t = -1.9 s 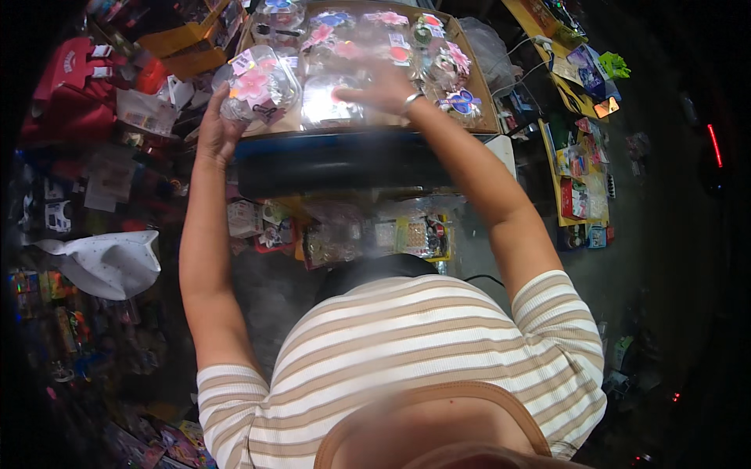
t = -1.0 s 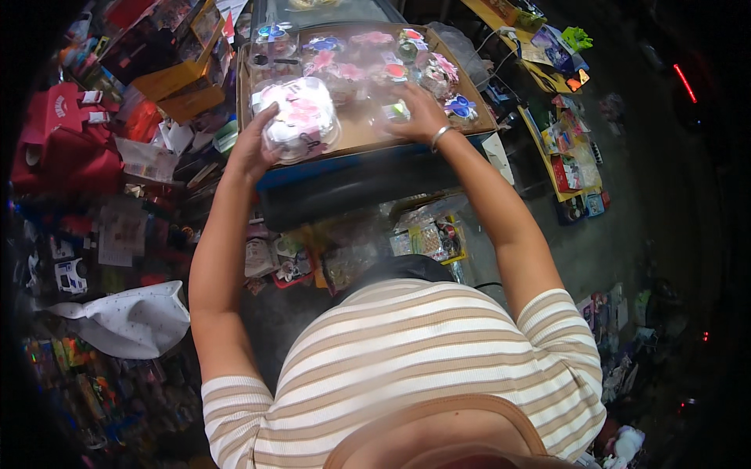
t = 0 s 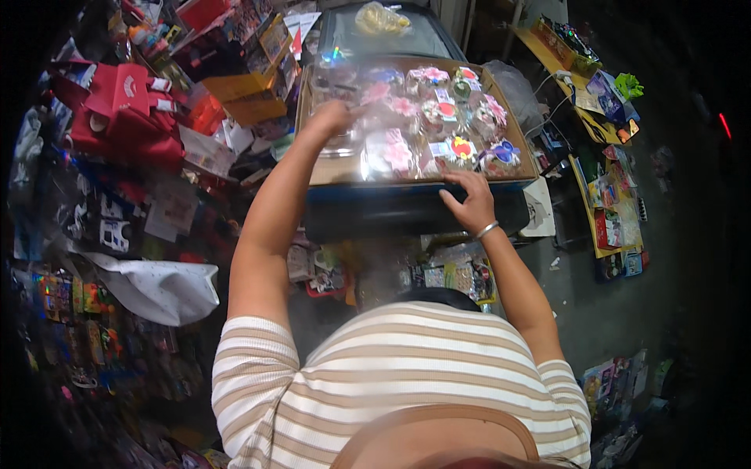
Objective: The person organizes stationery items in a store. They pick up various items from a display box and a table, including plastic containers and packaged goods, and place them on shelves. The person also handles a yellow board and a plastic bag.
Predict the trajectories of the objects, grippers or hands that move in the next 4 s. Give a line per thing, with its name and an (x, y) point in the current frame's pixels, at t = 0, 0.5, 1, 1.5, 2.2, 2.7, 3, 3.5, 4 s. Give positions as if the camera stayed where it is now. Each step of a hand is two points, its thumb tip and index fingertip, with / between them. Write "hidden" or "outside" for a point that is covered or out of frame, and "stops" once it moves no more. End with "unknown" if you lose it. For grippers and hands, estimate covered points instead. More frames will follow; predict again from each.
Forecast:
clear plastic container with dark blue band: (336, 88) (336, 88) (339, 78) (327, 153) (336, 155) stops
clear plastic container with red decoration: (336, 137) (336, 137) (336, 137) (339, 134) (334, 114) stops
left hand: (366, 115)/(344, 120) (348, 87)/(356, 45) (339, 74)/(358, 34) (331, 146)/(359, 127) (346, 175)/(354, 132) (343, 175)/(348, 141) (370, 175)/(365, 153) (511, 310)/(519, 300) (531, 292)/(534, 280)
right hand: (446, 192)/(449, 177) (448, 198)/(452, 182) (450, 193)/(455, 180) (447, 188)/(453, 178) (445, 189)/(451, 177) (473, 274)/(474, 268) (534, 315)/(534, 309) (581, 350)/(581, 346) (604, 354)/(604, 351)

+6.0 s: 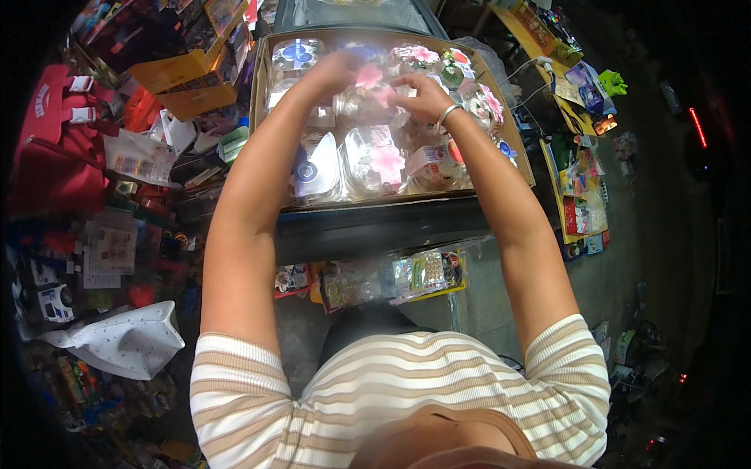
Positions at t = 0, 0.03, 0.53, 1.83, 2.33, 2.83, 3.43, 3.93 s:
left hand: (358, 76)/(362, 61) (358, 78)/(363, 63) (364, 82)/(370, 72) (368, 84)/(362, 87) (369, 85)/(363, 86) (373, 81)/(364, 84) (367, 86)/(364, 86) (361, 88)/(361, 87)
right hand: (389, 100)/(394, 82) (388, 100)/(392, 84) (396, 86)/(399, 89) (387, 76)/(392, 77) (376, 95)/(384, 100) (380, 92)/(388, 99) (383, 90)/(388, 97) (375, 93)/(379, 97)

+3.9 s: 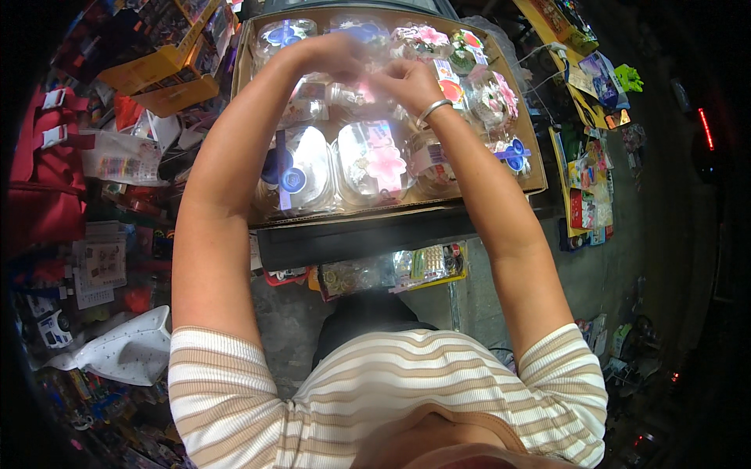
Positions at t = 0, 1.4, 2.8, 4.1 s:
pink flower decoration: (368, 86) (372, 81) (461, 119) hidden
left hand: (359, 74)/(359, 72) (354, 77)/(358, 65) (477, 336)/(486, 325) (584, 235)/(581, 231)
right hand: (374, 79)/(379, 83) (380, 74)/(391, 67) (527, 335)/(529, 326) (596, 263)/(593, 262)

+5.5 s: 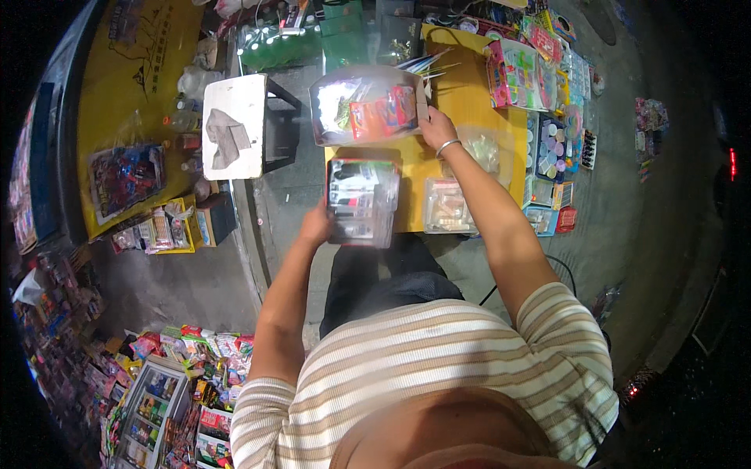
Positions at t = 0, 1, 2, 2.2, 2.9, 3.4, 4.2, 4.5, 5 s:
red tray of packaged stationery: (361, 202) (309, 264) (283, 299) (256, 311) (154, 372) (110, 378) (81, 345) (71, 331) (57, 313)
left hand: (329, 213)/(328, 198) (304, 293)/(304, 289) (302, 324)/(306, 321) (279, 334)/(283, 326) (179, 381)/(184, 375) (133, 398)/(134, 389) (95, 361)/(96, 355) (82, 347)/(83, 342) (66, 327)/(67, 322)
right hand: (421, 119)/(424, 115) (470, 135)/(480, 127) (394, 154)/(391, 146) (277, 270)/(263, 243) (151, 362)/(146, 348) (97, 369)/(96, 359) (73, 339)/(72, 328) (63, 323)/(64, 315) (51, 308)/(53, 298)

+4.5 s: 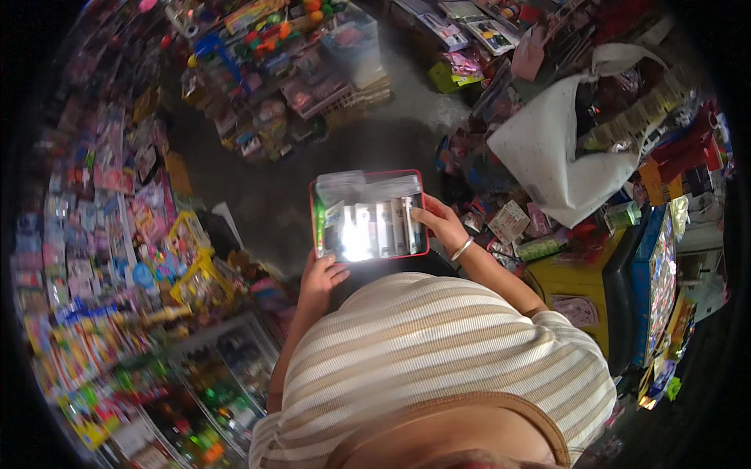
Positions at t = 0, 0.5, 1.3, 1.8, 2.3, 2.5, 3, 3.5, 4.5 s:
red tray of packaged stationery: (370, 217) (344, 114) (420, 43) (454, 32) (452, 6) outside outside outside (359, 3)
left hand: (329, 259)/(327, 245) (305, 140)/(309, 139) (386, 38)/(387, 43) (431, 24)/(430, 27) outside/(432, 2) outside outside outside (347, 2)/(347, 5)
right hand: (416, 211)/(413, 197) (380, 103)/(387, 103) (444, 49)/(445, 55) (478, 44)/(478, 51) (473, 18)/(475, 22) (462, 3)/(464, 7) outside outside outside

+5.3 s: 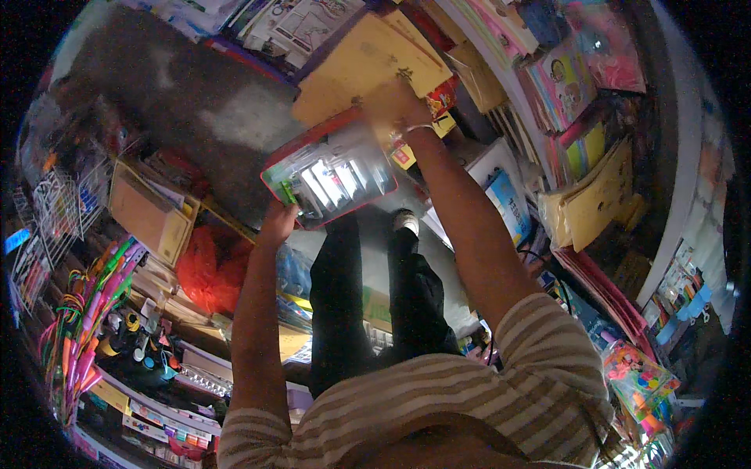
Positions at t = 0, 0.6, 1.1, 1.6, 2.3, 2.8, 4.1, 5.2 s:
red tray of packaged stationery: (330, 171) (408, 181) (401, 128) (397, 118) (394, 117) (393, 115) (415, 144) (409, 121)
left hand: (293, 209)/(292, 208) (388, 217)/(381, 215) (380, 163)/(378, 160) (380, 158)/(375, 156) (388, 160)/(377, 156) (377, 160)/(371, 149) (375, 151)/(373, 131) (345, 220)/(337, 208)
right hand: (385, 115)/(385, 101) (468, 160)/(462, 158) (408, 171)/(425, 138) (428, 191)/(422, 183) (427, 229)/(419, 224) (432, 240)/(427, 234) (430, 237)/(424, 233) (416, 234)/(411, 226)

